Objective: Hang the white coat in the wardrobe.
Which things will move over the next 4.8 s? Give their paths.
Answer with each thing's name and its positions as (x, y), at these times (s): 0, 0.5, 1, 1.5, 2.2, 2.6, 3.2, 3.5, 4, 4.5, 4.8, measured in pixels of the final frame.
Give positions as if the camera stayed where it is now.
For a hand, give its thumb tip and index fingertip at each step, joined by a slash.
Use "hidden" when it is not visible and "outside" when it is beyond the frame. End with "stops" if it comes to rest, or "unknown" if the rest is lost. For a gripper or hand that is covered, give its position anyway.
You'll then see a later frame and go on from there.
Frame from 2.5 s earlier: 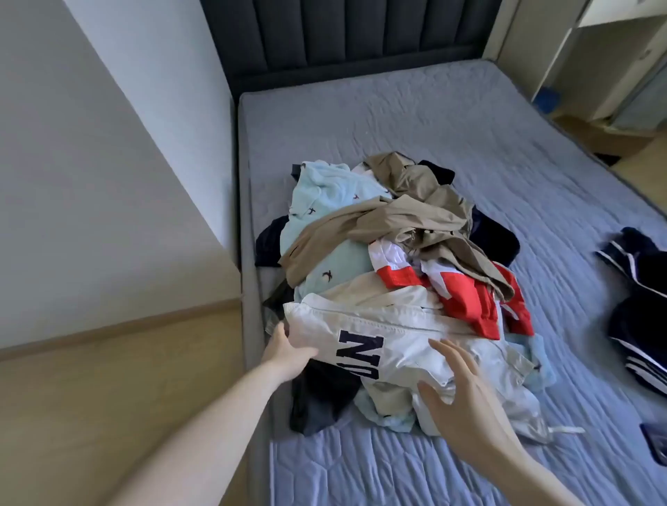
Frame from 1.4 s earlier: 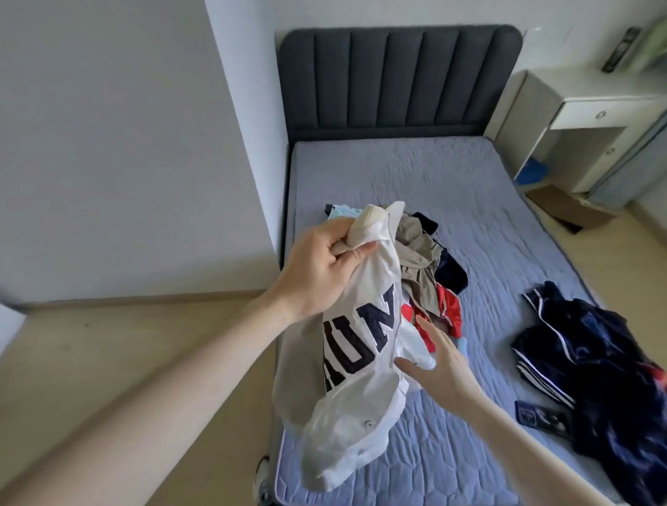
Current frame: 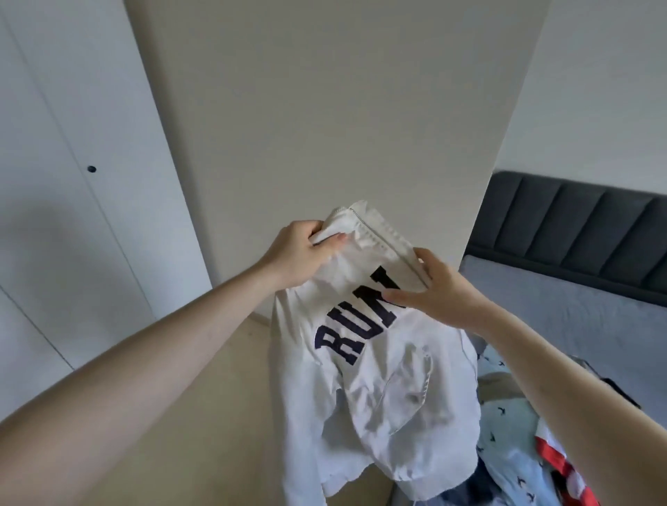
white coat with RUN lettering: (375, 360) (220, 315) (167, 276) (67, 263) outside outside outside outside outside (35, 235) (50, 236)
white wardrobe door with black knob: (57, 250) (57, 250) (57, 250) (57, 250) (57, 250) outside outside (49, 150) (57, 117) stops
white wardrobe door with black knob: (21, 360) (21, 360) (21, 360) (21, 360) (21, 360) (21, 360) (21, 360) (21, 360) (21, 360) (21, 360) outside
left hand: (343, 235)/(323, 255) (191, 276)/(210, 280) (108, 282)/(105, 290) (1, 285)/outside outside outside outside outside outside outside outside
right hand: (384, 289)/(398, 262) (224, 213)/(205, 212) (174, 189)/(163, 190) (100, 180)/(94, 182) outside outside (2, 215)/(21, 214) (92, 197)/(99, 199) (7, 214)/(7, 199) (9, 202)/(19, 206) (29, 206)/(37, 210)

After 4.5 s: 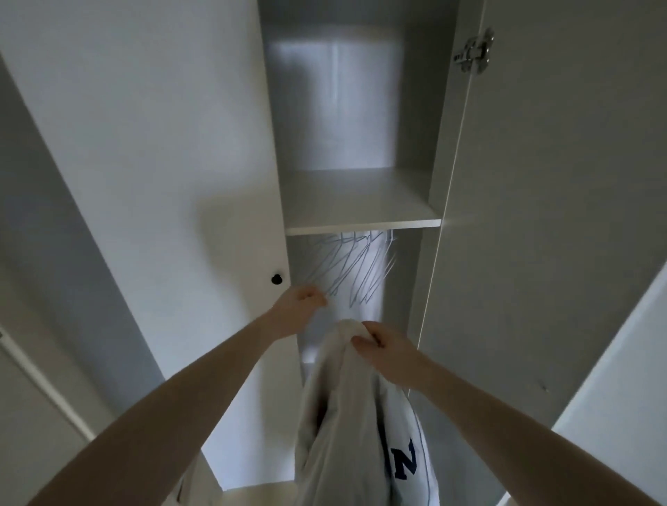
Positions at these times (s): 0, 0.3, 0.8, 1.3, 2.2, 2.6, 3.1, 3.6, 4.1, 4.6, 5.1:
white coat with RUN lettering: (360, 428) (375, 420) (385, 456) outside outside (299, 457) (203, 456) (146, 445) (150, 410) (145, 418) (148, 415)
white wardrobe door with black knob: (177, 230) (187, 243) (175, 261) (6, 361) outside stops
left hand: (324, 301)/(321, 308) (297, 298)/(286, 274) (265, 353)/(260, 335) (29, 491)/outside outside/(246, 449) (261, 366)/(259, 380) (187, 339)/(182, 361) (145, 347)/(139, 366) (122, 363)/(122, 378) (125, 362)/(125, 374) (130, 359)/(129, 371)
right hand: (357, 341)/(364, 354) (375, 343)/(381, 352) (371, 351)/(381, 363) (313, 419)/(321, 444) (261, 374)/(262, 378) (291, 333)/(296, 337) (227, 334)/(233, 343) (167, 308)/(182, 300) (160, 302)/(160, 306) (196, 283)/(198, 286) (186, 298)/(175, 290)

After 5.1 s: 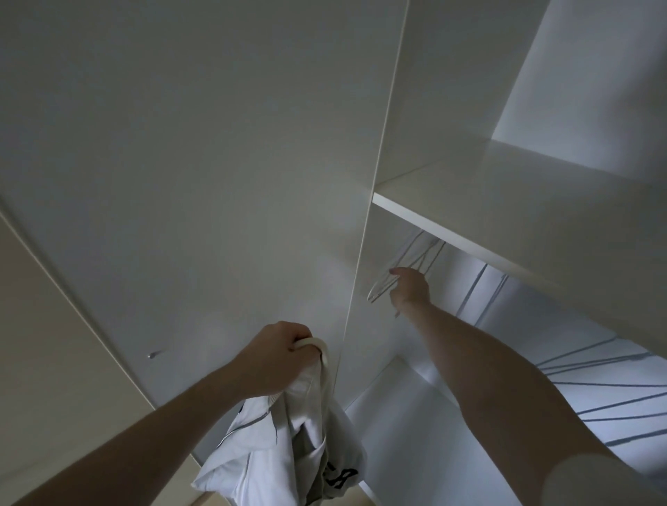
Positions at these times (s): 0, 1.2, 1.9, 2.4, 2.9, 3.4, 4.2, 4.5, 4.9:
white coat with RUN lettering: (287, 433) (303, 411) (297, 433) (229, 492) outside outside outside outside outside
white wire hanger: (394, 269) (406, 266) (403, 267) (389, 346) outside outside hidden hidden hidden
pinkish wire hanger: (425, 266) outside stops
left hand: (311, 345)/(302, 359) (319, 321)/(311, 334) (308, 342)/(301, 356) (269, 380)/(255, 391) outside outside outside outside outside/(298, 430)
right hand: (400, 290)/(395, 271) (394, 268)/(389, 273) (380, 296)/(369, 306) (391, 404)/(373, 415) outside outside unknown

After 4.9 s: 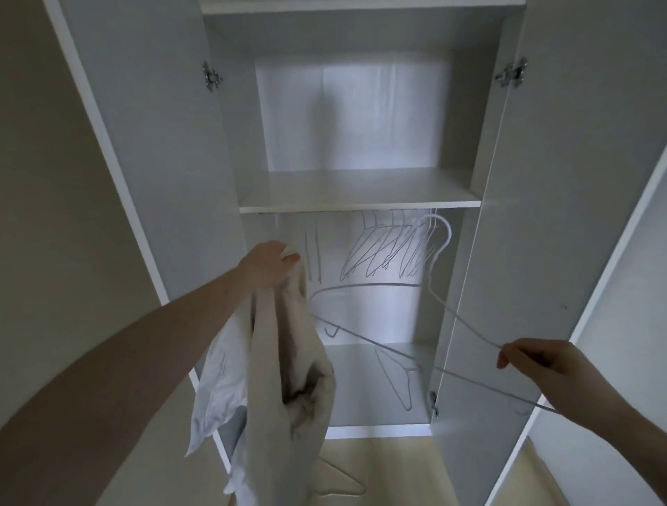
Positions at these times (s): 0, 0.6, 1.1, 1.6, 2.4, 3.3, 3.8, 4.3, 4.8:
white coat with RUN lettering: (271, 376) (298, 345) (348, 361) (332, 349) (308, 315) (364, 327) (358, 290) (363, 316) (350, 341)
white wire hanger: (422, 318) (385, 306) (409, 292) (413, 304) (390, 242) (345, 256) (343, 221) (379, 203) (352, 233)
left hand: (297, 254)/(284, 259) (309, 192)/(293, 219) (367, 276)/(371, 261) (348, 230)/(329, 239) (308, 185)/(284, 200) (282, 224)/(261, 240) (278, 219)/(271, 229) (314, 214)/(292, 231) (290, 242)/(275, 260)
right hand: (505, 347)/(499, 364) (439, 341)/(432, 351) (450, 343)/(441, 353) (463, 342)/(434, 345) (352, 364)/(361, 374) (472, 207)/(480, 210) (472, 140)/(477, 150) (317, 273)/(322, 285) (431, 272)/(453, 289)

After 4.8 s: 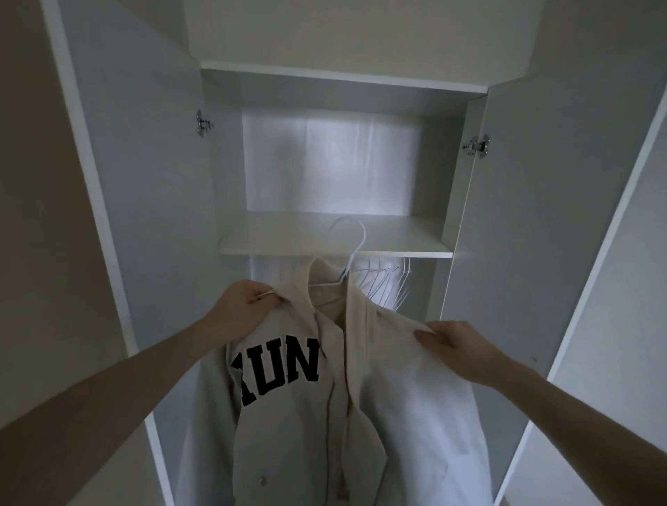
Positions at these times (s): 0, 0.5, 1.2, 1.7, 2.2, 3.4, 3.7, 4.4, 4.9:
white coat with RUN lettering: (339, 402) (331, 432) (304, 417) (284, 395) (267, 368) (268, 331) (265, 336) (270, 339) (270, 339)
white wire hanger: (342, 287) (326, 302) (298, 285) (264, 276) (263, 281) (263, 265) (262, 266) hidden hidden
left hand: (278, 294)/(262, 312) (315, 339)/(311, 333) (316, 331)/(300, 337) (269, 315)/(270, 322) (263, 309)/(263, 316) (263, 289)/(259, 287) (263, 291)/(256, 290) (283, 316)/(285, 310) (381, 396)/(391, 394)
right hand: (418, 328)/(439, 346) (384, 387)/(408, 404) (308, 354)/(307, 369) (283, 347)/(282, 341) (305, 311)/(309, 295) (316, 312)/(317, 297) (317, 318)/(318, 304) (330, 341)/(334, 328) (414, 457)/(431, 441)

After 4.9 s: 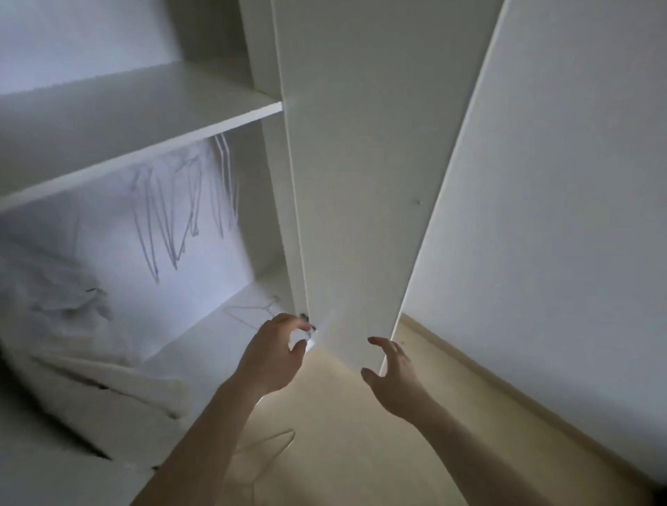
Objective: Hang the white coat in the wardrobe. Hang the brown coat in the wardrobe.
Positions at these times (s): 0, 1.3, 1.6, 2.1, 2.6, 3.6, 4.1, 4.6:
left hand: (302, 339)/(310, 327) outside outside outside outside unknown
right hand: (365, 372)/(369, 341) outside outside outside outside unknown

